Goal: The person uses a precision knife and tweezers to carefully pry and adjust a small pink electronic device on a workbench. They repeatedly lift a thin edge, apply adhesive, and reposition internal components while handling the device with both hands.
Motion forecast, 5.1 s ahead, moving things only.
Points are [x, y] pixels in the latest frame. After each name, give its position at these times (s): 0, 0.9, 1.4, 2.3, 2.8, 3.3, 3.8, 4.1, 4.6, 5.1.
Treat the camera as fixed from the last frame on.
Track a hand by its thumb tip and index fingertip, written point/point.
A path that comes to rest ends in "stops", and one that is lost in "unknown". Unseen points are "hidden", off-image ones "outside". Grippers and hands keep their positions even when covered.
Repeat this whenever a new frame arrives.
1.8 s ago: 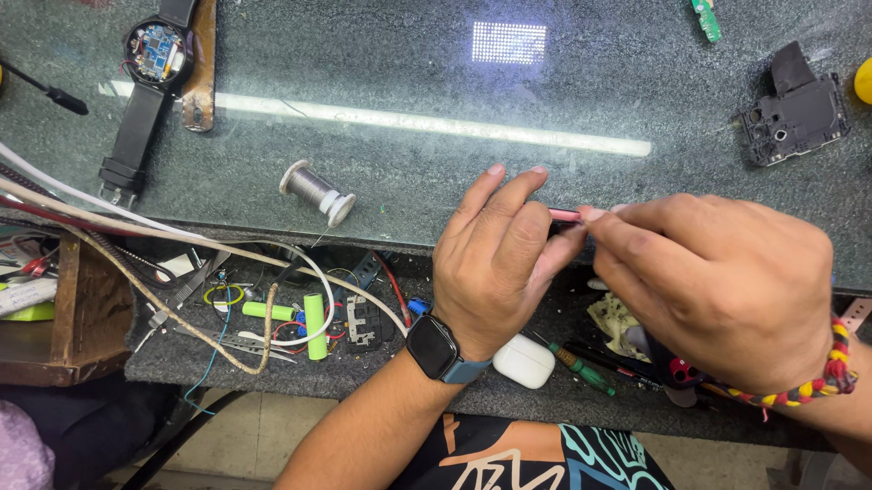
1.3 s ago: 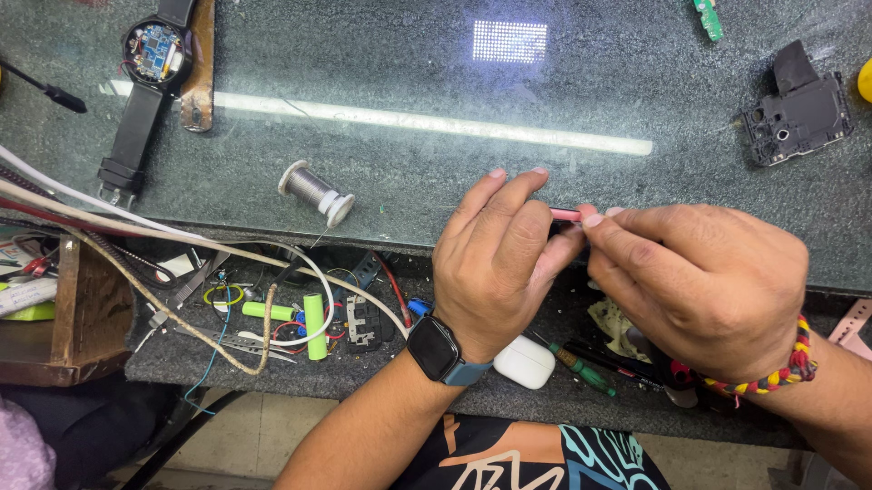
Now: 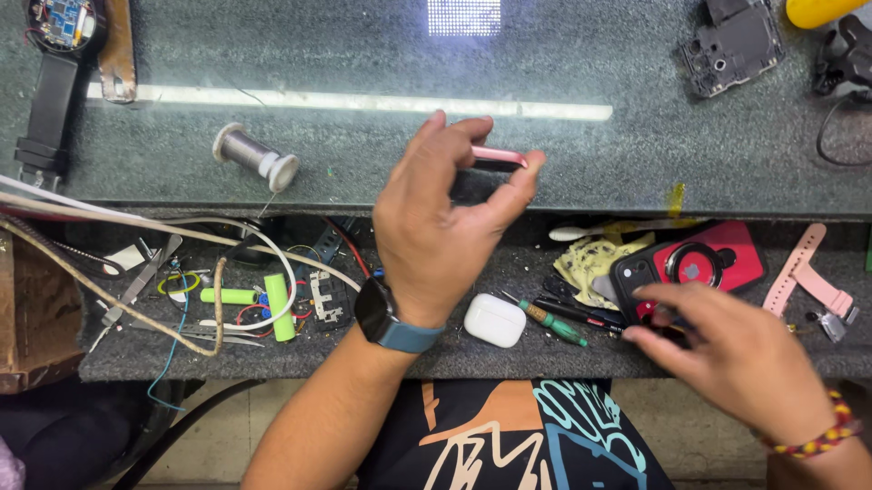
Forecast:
small pink smartwatch body: [497, 161] [274, 339] [411, 324] [403, 305] [405, 307] [484, 276] [518, 171] [513, 172] [513, 167] [517, 163]
blue-handled precision knife: [668, 323] [660, 307] [562, 255] [287, 111] [554, 30] [633, 346] [640, 321] [633, 306] [612, 182] [594, 179]
yellow cleaning cloth: [597, 268] [597, 268] [588, 268] [102, 45] outside stops
flat curved metal pry tool: [605, 287] [605, 287] [621, 277] [102, 145] [146, 111] stops
red and black phone with ring case: [688, 267] [722, 236] [740, 233] stops
left hand: [535, 162]/[483, 144] [322, 324]/[244, 340] [444, 332]/[398, 319] [431, 313]/[378, 305] [437, 317]/[387, 303] [522, 289]/[464, 268] [549, 173]/[500, 157] [544, 176]/[496, 169] [538, 174]/[494, 148] [533, 178]/[501, 150]
right hand: [633, 337]/[643, 290] [633, 318]/[646, 276] [641, 293]/[646, 241] [148, 42]/[175, 82] outside [599, 369]/[584, 316] [609, 327]/[588, 273] [585, 299]/[568, 261] [561, 193]/[555, 160] [549, 186]/[538, 156]

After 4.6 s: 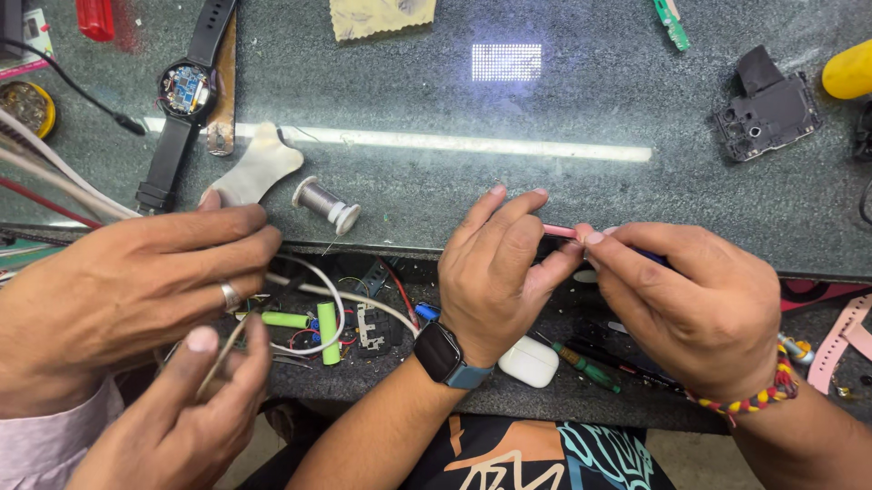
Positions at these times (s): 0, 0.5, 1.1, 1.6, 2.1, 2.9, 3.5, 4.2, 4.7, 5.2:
small pink smartwatch body: [559, 234] [562, 231] [559, 233] [555, 231] [557, 234] [556, 229] [556, 232] [549, 237] [399, 308] [394, 375]
blue-handled precision knife: [651, 257] [634, 253] hidden hidden [627, 246] [625, 236] [624, 228] [789, 414] [647, 451] [554, 315]
small silver rectangular plate: [518, 317] [518, 317] [518, 317] [518, 317] [518, 317] [518, 317] [518, 317] [518, 317] [518, 317] [476, 306]
left hand: [582, 241]/[542, 219] [577, 244]/[548, 220] [580, 246]/[544, 222] [571, 242]/[540, 220] [578, 245]/[542, 225] [569, 241]/[544, 220] [576, 241]/[539, 223] [584, 237]/[542, 212] [447, 302]/[373, 300] [440, 379]/[368, 361]
right hand: [603, 261]/[598, 234] [591, 254]/[582, 229] [584, 257]/[571, 230] [582, 255]/[578, 231] [585, 247]/[584, 226] [581, 260]/[572, 230] [578, 247]/[583, 226] [735, 407]/[725, 377] [610, 441]/[617, 401] [475, 327]/[487, 304]

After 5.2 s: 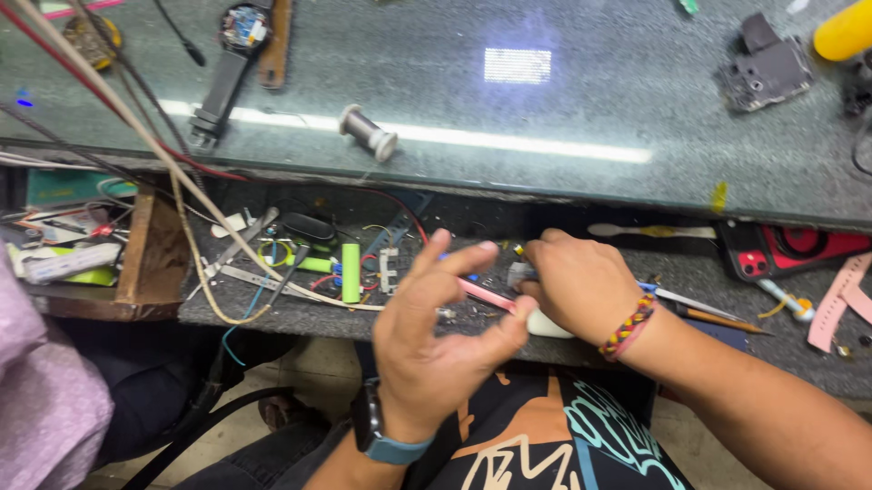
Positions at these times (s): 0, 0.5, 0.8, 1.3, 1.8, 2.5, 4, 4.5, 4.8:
small pink smartwatch body: [486, 295] [514, 336] [526, 341] [543, 246] [573, 170] stops
blue-handled precision knife: [606, 279] [522, 99] outside [604, 92] [688, 175] [652, 181] [621, 168] [655, 193] [640, 182]
small silver rectangular plate: [520, 275] [475, 117] [283, 6] [178, 38] [178, 38] [178, 38] hidden hidden hidden
left hand: [526, 306]/[469, 276] [552, 354]/[498, 333] [556, 360]/[503, 341] [576, 254]/[530, 222] [600, 170]/[561, 156] [593, 174]/[560, 149] stops
right hand: [526, 288]/[538, 268] [470, 159]/[471, 133] outside [583, 110]/[568, 66] [634, 191]/[628, 164] [617, 185]/[599, 155] [610, 181]/[592, 152] [609, 186]/[596, 161] [604, 185]/[590, 156]

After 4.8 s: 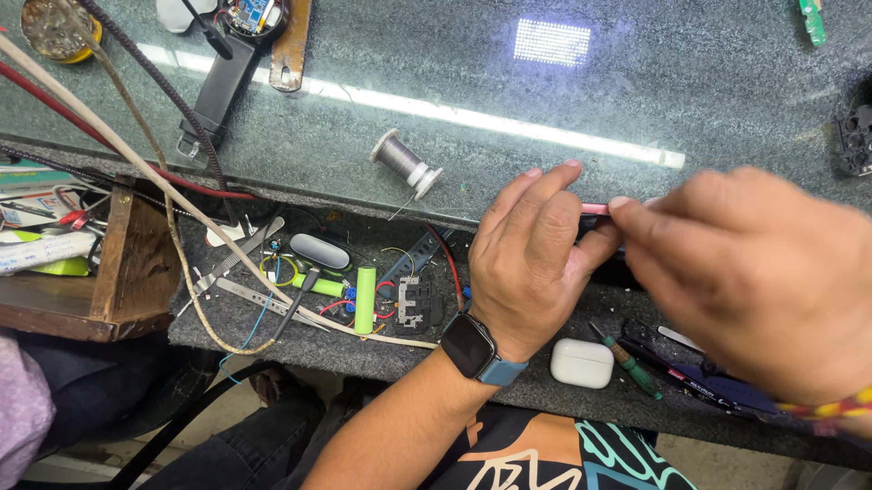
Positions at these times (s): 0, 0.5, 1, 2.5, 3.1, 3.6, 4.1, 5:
small pink smartwatch body: [593, 211] [595, 209] [592, 213] [578, 207] [593, 208] [594, 207] [591, 211] [573, 201]
blue-handled precision knife: [672, 242] [647, 220] [685, 238] [658, 205] [704, 229] [691, 214] [680, 203] [729, 197]
left hand: [616, 223]/[580, 197] [613, 222]/[584, 200] [614, 226]/[580, 200] [616, 221]/[587, 205] [615, 213]/[577, 188] [611, 216]/[582, 190] [610, 222]/[581, 202] [613, 200]/[555, 187]
right hand: [629, 239]/[617, 204] [636, 239]/[618, 200] [632, 232]/[618, 210] [638, 226]/[629, 205] [651, 238]/[630, 208] [641, 231]/[621, 203] [630, 224]/[618, 199] [673, 199]/[661, 167]

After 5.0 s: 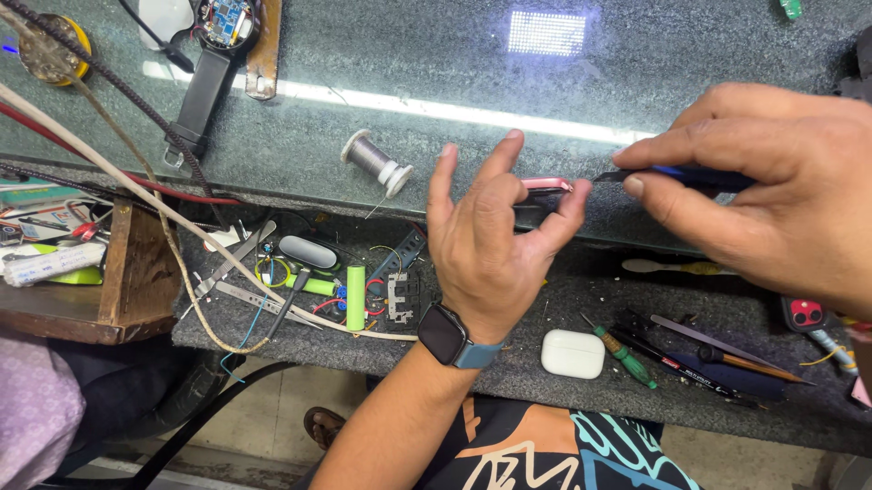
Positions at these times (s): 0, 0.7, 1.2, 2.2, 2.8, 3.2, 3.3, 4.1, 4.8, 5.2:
small pink smartwatch body: [544, 191] [523, 169] [527, 172] [556, 186] [560, 188] [565, 189] [565, 189] [562, 193] [632, 187] [647, 177]
blue-handled precision knife: [698, 178] [629, 189] [654, 125] [677, 142] [671, 232] [686, 226] [691, 223] [723, 210] [717, 220] [728, 209]
left hand: [585, 188]/[522, 178] [550, 177]/[500, 138] [552, 191]/[509, 140] [576, 210]/[541, 169] [567, 202]/[552, 163] [570, 203]/[552, 164] [570, 203]/[552, 162] [564, 222]/[562, 159] [599, 209]/[609, 112] [646, 203]/[638, 126]
right hand: [642, 184]/[629, 152] [580, 187]/[581, 162] [592, 174]/[596, 125] [630, 149]/[655, 105] [622, 220]/[618, 175] [618, 230]/[597, 187] [614, 233]/[596, 189] [688, 211]/[693, 160] [670, 215]/[672, 178] [673, 194]/[687, 169]

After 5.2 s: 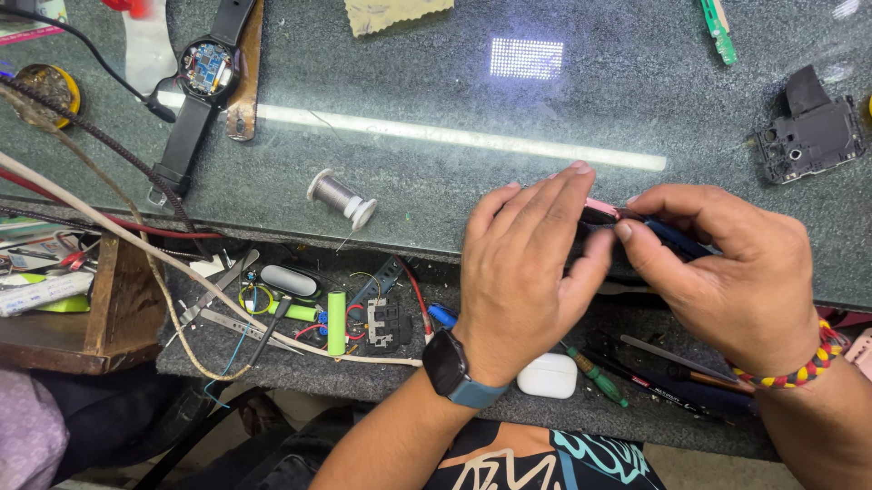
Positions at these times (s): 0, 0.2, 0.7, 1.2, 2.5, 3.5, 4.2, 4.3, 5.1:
small pink smartwatch body: [598, 212] [603, 215] [597, 229] [602, 233] [604, 240] [616, 256] stops
blue-handled precision knife: [677, 240] [681, 245] [687, 268] [690, 251] [675, 258] [698, 319] [683, 304] [679, 307] [705, 323]
left hand: [601, 235]/[585, 168] [606, 234]/[593, 159] [598, 248]/[591, 192] [604, 251]/[594, 198] [608, 267]/[594, 201] [613, 270]/[617, 226] stops
right hand: [628, 225]/[640, 202] [641, 236]/[641, 213] [641, 244]/[638, 215] [640, 256]/[633, 224] [629, 247]/[630, 209] [651, 309]/[645, 267] [644, 307]/[637, 264] [644, 306]/[637, 262] [659, 306]/[642, 264]

